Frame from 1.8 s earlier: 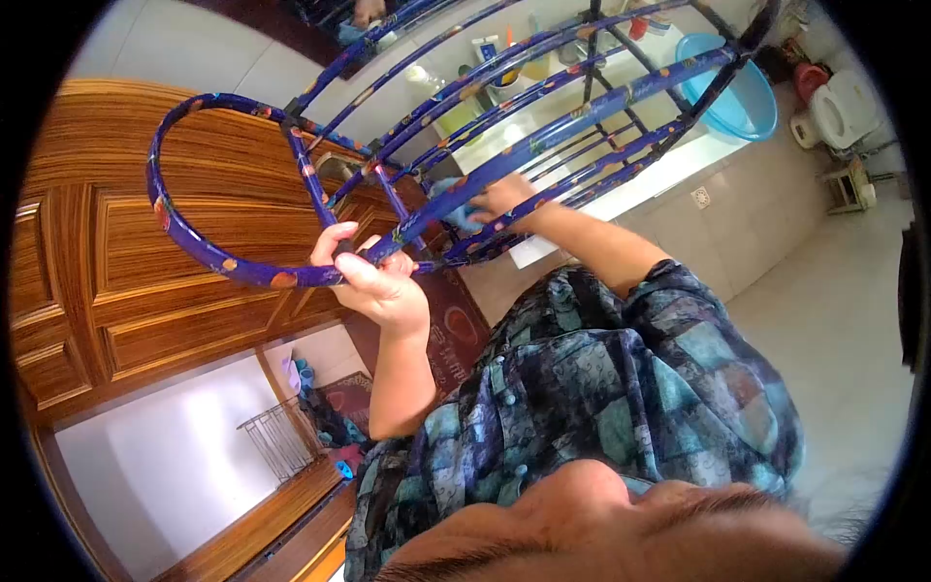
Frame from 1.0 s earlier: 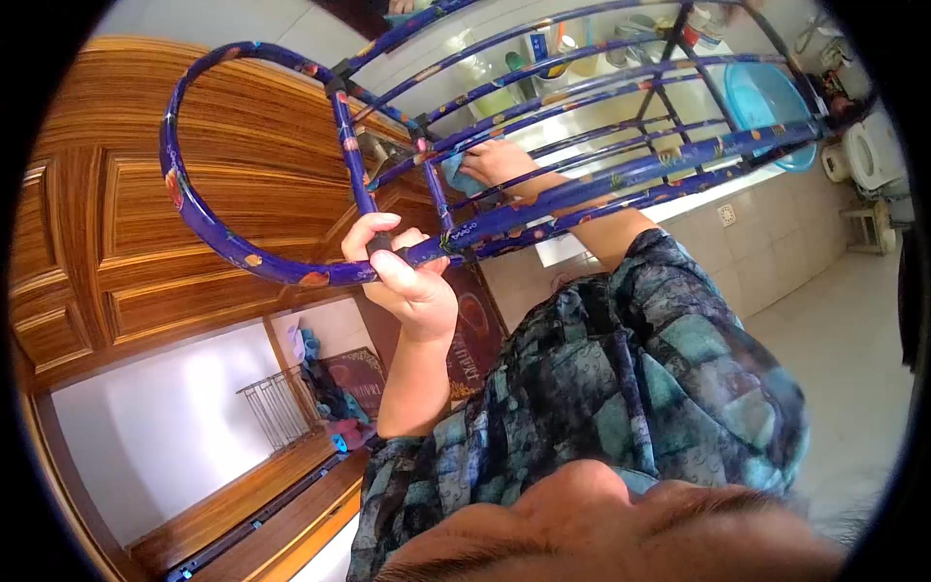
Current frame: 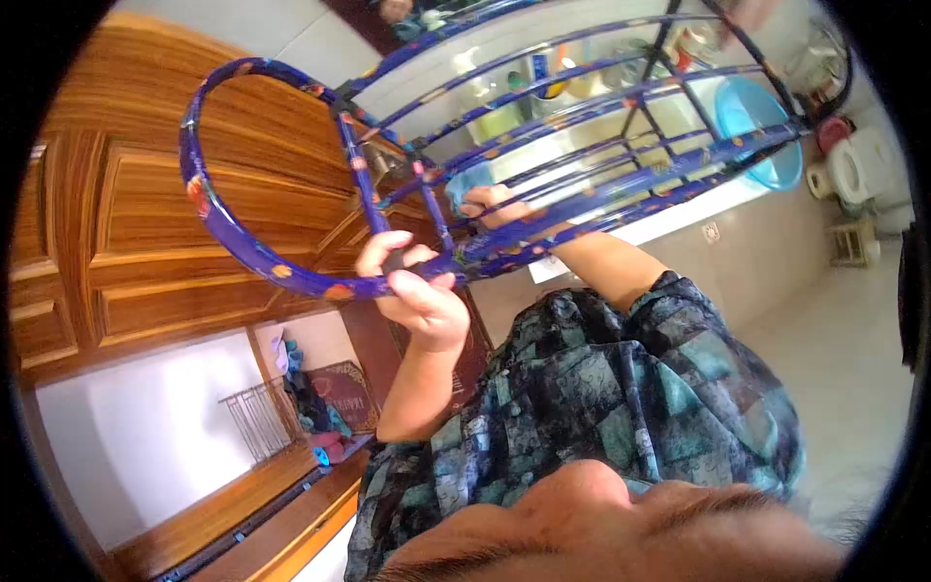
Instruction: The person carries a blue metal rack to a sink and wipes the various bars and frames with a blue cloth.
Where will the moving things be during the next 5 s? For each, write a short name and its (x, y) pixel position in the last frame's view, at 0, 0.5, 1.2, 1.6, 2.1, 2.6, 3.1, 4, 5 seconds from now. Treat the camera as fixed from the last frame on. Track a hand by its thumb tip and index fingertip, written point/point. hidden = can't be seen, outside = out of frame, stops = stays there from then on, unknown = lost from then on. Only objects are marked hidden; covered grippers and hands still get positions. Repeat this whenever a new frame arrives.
blue patterned metal rack: (524, 145) (525, 156) (514, 152) (519, 153) (502, 165) (508, 173) (474, 173) (449, 214) (506, 214)
blue cloth: (468, 189) (648, 119) (589, 124) (491, 161) (637, 192) (509, 263) (620, 237) (645, 281) (657, 266)
left hand: (386, 277)/(396, 233) (415, 281)/(437, 263) (397, 268)/(420, 278) (410, 270)/(425, 276) (399, 266)/(417, 270) (408, 273)/(433, 278) (348, 309)/(380, 300) (246, 235)/(274, 244) (394, 199)/(375, 178)
right hand: (465, 211)/(469, 204) (658, 111)/(649, 110) (600, 109)/(604, 105) (489, 164)/(488, 152) (621, 211)/(628, 196) (525, 284)/(511, 274) (615, 245)/(616, 238) (629, 270)/(647, 276) (634, 226)/(649, 228)

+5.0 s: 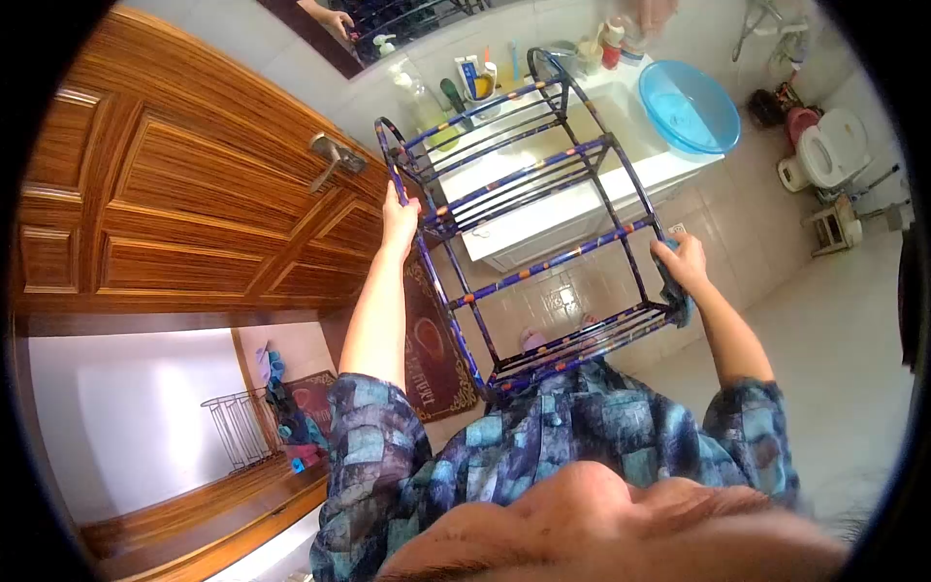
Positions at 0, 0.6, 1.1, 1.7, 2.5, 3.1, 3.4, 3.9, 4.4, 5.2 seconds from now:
blue patterned metal rack: (531, 226) (536, 220) (541, 216) (534, 215) (534, 207) (539, 226) (537, 229) (541, 227) (548, 235) (558, 241)
blue cloth: (673, 284) (665, 256) (521, 255) (649, 199) (588, 105) (675, 266) (536, 327) (713, 288) (524, 335) (530, 358)
left hand: (416, 202)/(398, 180) (454, 305)/(464, 305) (458, 302)/(470, 307) (452, 303)/(465, 304) (455, 303)/(468, 309) (457, 298)/(469, 302) (458, 287)/(469, 287) (458, 283)/(469, 285) (467, 281)/(479, 285) (489, 299)/(504, 304)
right hand: (654, 244)/(666, 247) (645, 212)/(654, 227) (457, 276)/(456, 254) (636, 161)/(641, 158) (591, 107)/(590, 90) (672, 277)/(671, 247) (532, 355)/(508, 349) (733, 296)/(732, 287) (520, 330)/(514, 325) (533, 347)/(528, 350)

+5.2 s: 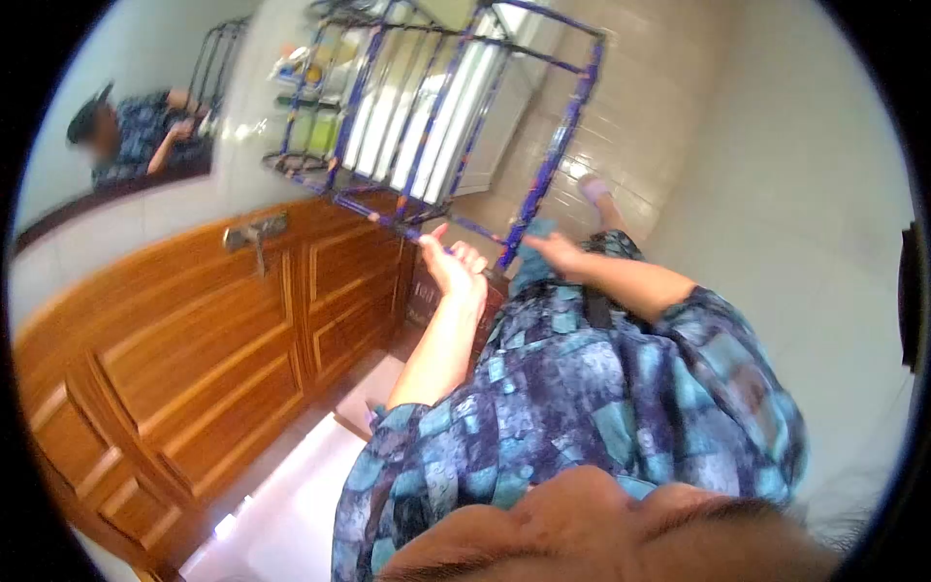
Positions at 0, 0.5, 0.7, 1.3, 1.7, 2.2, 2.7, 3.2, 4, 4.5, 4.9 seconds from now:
blue patterned metal rack: (436, 124) (404, 124) (418, 121) (396, 127) (400, 115) (415, 117) (422, 114) (423, 111) (422, 118) (427, 120) (415, 126)
blue cloth: (534, 253) (393, 150) (295, 175) (336, 200) (420, 267) (549, 61) (466, 208) (486, 206) (436, 64) (463, 48) (452, 70)
left hand: (420, 236)/(445, 226) (426, 249)/(434, 229) (434, 266)/(439, 243) (433, 262)/(441, 239) (421, 288)/(448, 246) (435, 255)/(436, 240) (440, 256)/(445, 245) (445, 253)/(445, 240) (452, 260)/(459, 245) (453, 268)/(461, 251) (448, 269)/(458, 251)
right hand: (524, 241)/(528, 245) (390, 154)/(388, 140) (280, 184)/(279, 164) (351, 203)/(338, 202) (449, 273)/(412, 273) (528, 18)/(528, 33) (453, 167)/(455, 194) (478, 176)/(464, 194) (413, 60)/(422, 50) (449, 40)/(445, 43) (441, 72)/(443, 74)

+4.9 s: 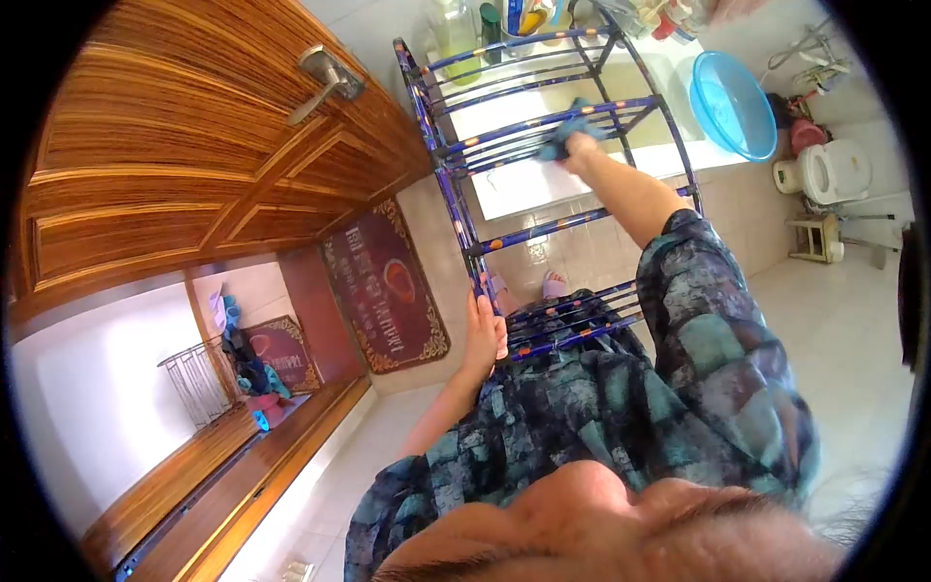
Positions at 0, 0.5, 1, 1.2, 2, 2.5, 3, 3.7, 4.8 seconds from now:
blue patterned metal rack: (550, 178) (557, 183) (556, 176) (554, 175) (559, 194) (560, 200) (561, 200) (596, 113) (443, 116)
blue cloth: (569, 134) (546, 122) (521, 70) (429, 107) (492, 91) (665, 121) (724, 129) (722, 252) (578, 398)
left hand: (483, 295)/(486, 280) (477, 300)/(481, 286) (485, 303)/(489, 285) (486, 305)/(490, 286) (480, 310)/(484, 293) (473, 279)/(455, 261) (459, 329)/(443, 313) (436, 116)/(418, 103) (365, 156)/(375, 136)
right hand: (562, 127)/(559, 128) (572, 100)/(557, 96) (504, 66)/(501, 64) (421, 100)/(417, 98) (504, 93)/(503, 87) (673, 135)/(671, 135) (731, 151)/(724, 144) (690, 261)/(713, 234) (576, 419)/(576, 388)

